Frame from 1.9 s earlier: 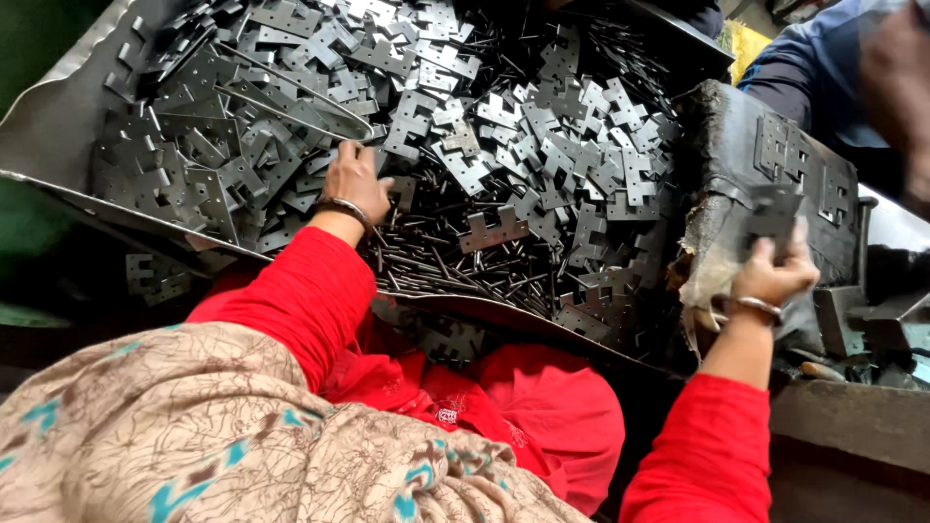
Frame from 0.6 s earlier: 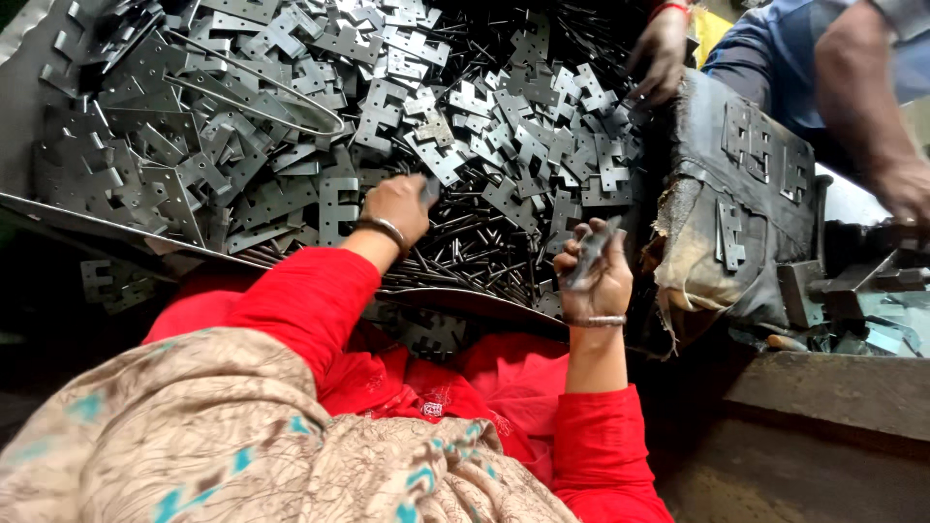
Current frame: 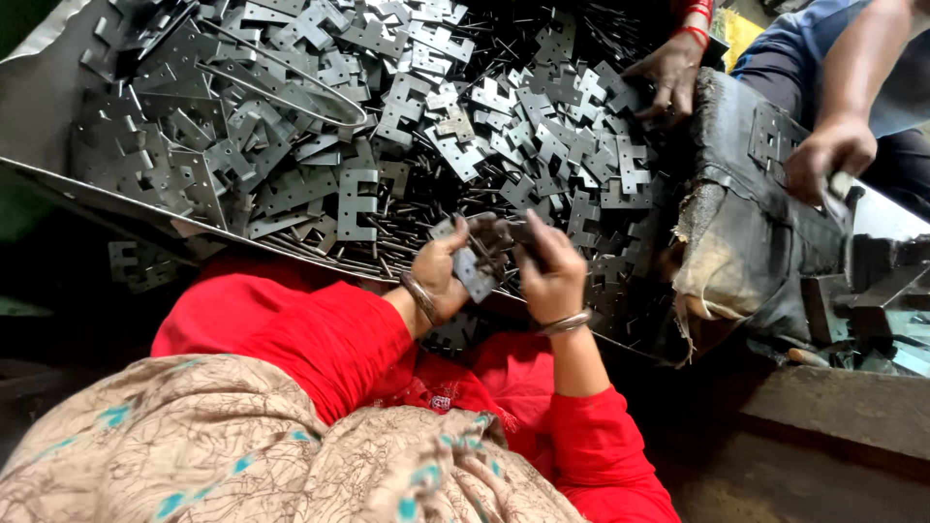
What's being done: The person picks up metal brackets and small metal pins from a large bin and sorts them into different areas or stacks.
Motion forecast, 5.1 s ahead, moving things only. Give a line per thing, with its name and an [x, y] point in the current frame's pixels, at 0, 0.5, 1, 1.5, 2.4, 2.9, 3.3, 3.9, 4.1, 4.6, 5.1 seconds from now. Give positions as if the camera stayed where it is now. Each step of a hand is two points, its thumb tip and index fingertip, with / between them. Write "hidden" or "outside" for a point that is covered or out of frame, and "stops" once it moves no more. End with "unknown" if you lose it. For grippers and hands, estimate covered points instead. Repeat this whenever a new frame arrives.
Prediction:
notched metal hinge plate: [523, 240] [550, 255] [755, 235] [749, 244] hidden hidden hidden hidden hidden hidden hidden
notched metal hinge plate: [466, 264] [546, 257] [751, 237] [740, 245] hidden hidden hidden hidden hidden hidden hidden
notched metal hinge plate: [356, 203] [356, 203] [373, 213] [417, 164] [402, 172] [471, 211] [776, 195] [744, 236] stops
notched metal hinge plate: hidden hidden [527, 200] [518, 198] [614, 243] [483, 216] [780, 195] [752, 237] stops
notched metal hinge plate: hidden hidden hidden hidden hidden hidden hidden [454, 203] [477, 162] [495, 218] [492, 238]
notched metal hinge plate: hidden hidden hidden hidden hidden hidden [573, 215] [582, 206] [587, 208] [593, 235] [579, 253]
left hand: [458, 210]/[485, 218] [487, 247]/[482, 214] [382, 255]/[370, 233] [452, 177]/[445, 171] [423, 170]/[429, 164] [467, 198]/[486, 209] [401, 188]/[380, 157] [439, 212]/[442, 205] [449, 171]/[445, 155] [472, 226]/[494, 198] [480, 218]/[481, 209]
right hand: [521, 254]/[532, 208] [565, 243]/[560, 214] [741, 244]/[768, 200] [508, 223]/[510, 177] [633, 228]/[630, 220] [498, 257]/[492, 217] [763, 219]/[792, 183] [560, 214]/[592, 196] [568, 222]/[598, 203] [604, 236]/[616, 219] [595, 247]/[602, 232]

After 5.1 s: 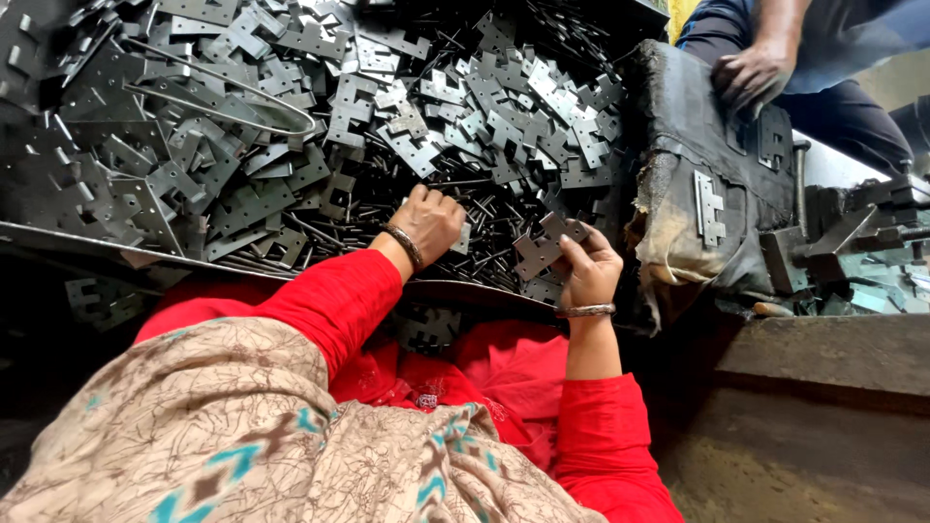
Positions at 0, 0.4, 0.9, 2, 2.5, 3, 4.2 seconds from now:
U-shaped metal tongs: [227, 94] [227, 94] [227, 94] [227, 94] [227, 94] [227, 94] [219, 55]
notched metal hinge plate: [461, 237] [469, 204] [408, 205] [362, 188] [453, 234] [577, 232] hidden
notched metal hinge plate: [546, 247] [536, 238] [517, 217] [522, 231] [519, 226] [595, 235] hidden
small metal pin: hidden hidden [437, 195] [405, 193] [467, 237] [579, 235] hidden
left hand: [447, 218]/[447, 209] [454, 211]/[465, 199] [430, 199]/[431, 184] [389, 180]/[389, 175] [452, 214]/[479, 208] [463, 257]/[466, 210] [122, 141]/[80, 101]
right hand: [562, 239]/[568, 223] [555, 226]/[559, 207] [521, 220]/[541, 182] [527, 239]/[539, 204] [512, 240]/[529, 198] [597, 243]/[581, 211] [273, 121]/[238, 34]

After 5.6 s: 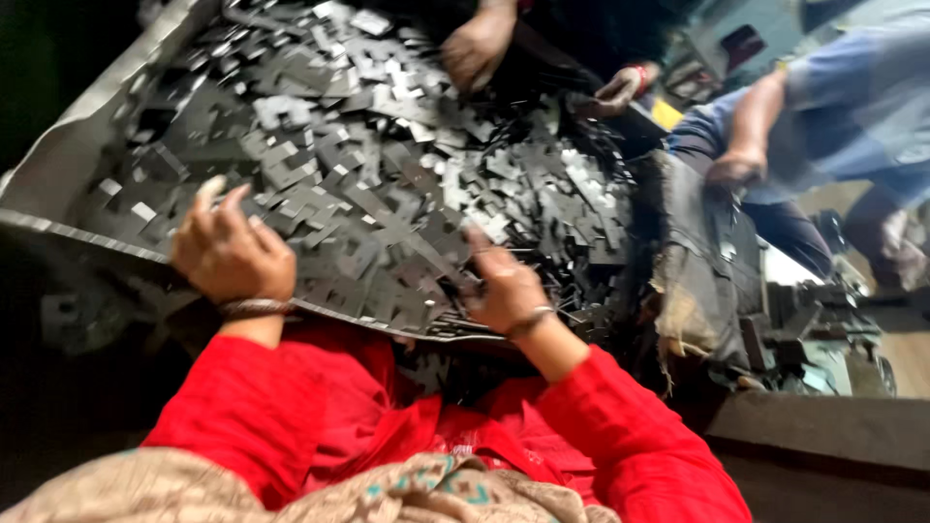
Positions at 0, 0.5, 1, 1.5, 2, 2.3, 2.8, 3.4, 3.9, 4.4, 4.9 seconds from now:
U-shaped metal tongs: [443, 254] [554, 199] [534, 207] [562, 281] [554, 335] [610, 347] [588, 208] [569, 296] [587, 312] [492, 265] [360, 199]
left hand: [249, 224]/[241, 193] [241, 239]/[247, 213] [244, 248]/[255, 226] [241, 247]/[253, 228] [293, 253]/[299, 233] [509, 342]/[516, 306] [522, 338]/[528, 284] [523, 354]/[533, 287] [522, 352]/[531, 295] [516, 350]/[518, 285] [515, 329]/[509, 276]
right hand: [469, 296]/[474, 230] [553, 250]/[592, 209] [565, 258]/[567, 216] [610, 347]/[606, 290] [598, 395]/[598, 341] [620, 402]/[634, 354] [586, 248]/[615, 224] [585, 360]/[597, 313] [585, 368]/[611, 326] [558, 310]/[598, 270] [548, 285]/[575, 246]

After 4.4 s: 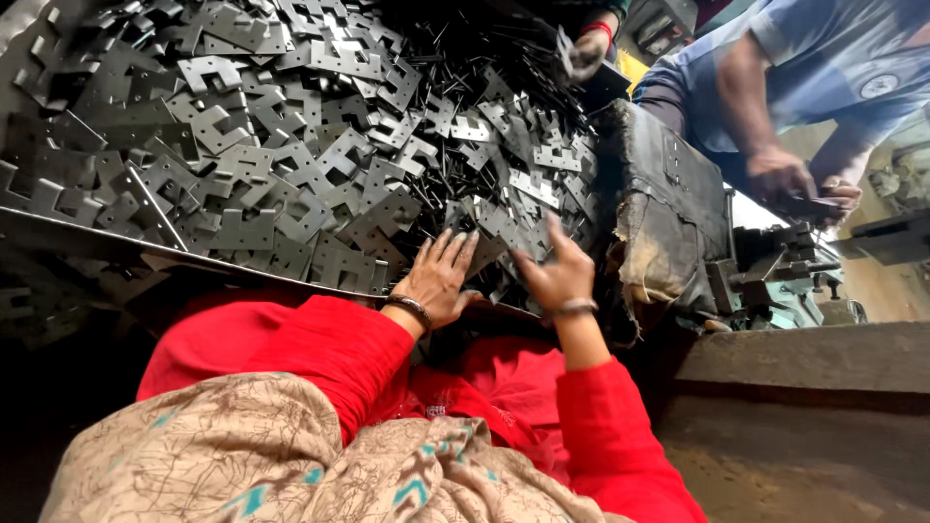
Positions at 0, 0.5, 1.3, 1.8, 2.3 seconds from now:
U-shaped metal tongs: [445, 214] [298, 158] stops
notched metal hinge plate: hidden [472, 246] [496, 233] [399, 213] hidden
left hand: [479, 297]/[474, 233] [476, 276]/[465, 225] [474, 249]/[486, 231] [418, 241]/[407, 191] [393, 241]/[370, 207]
right hand: [514, 252]/[551, 210] [504, 229]/[528, 188] [582, 237]/[587, 231] [582, 240]/[590, 234] [595, 277]/[601, 258]

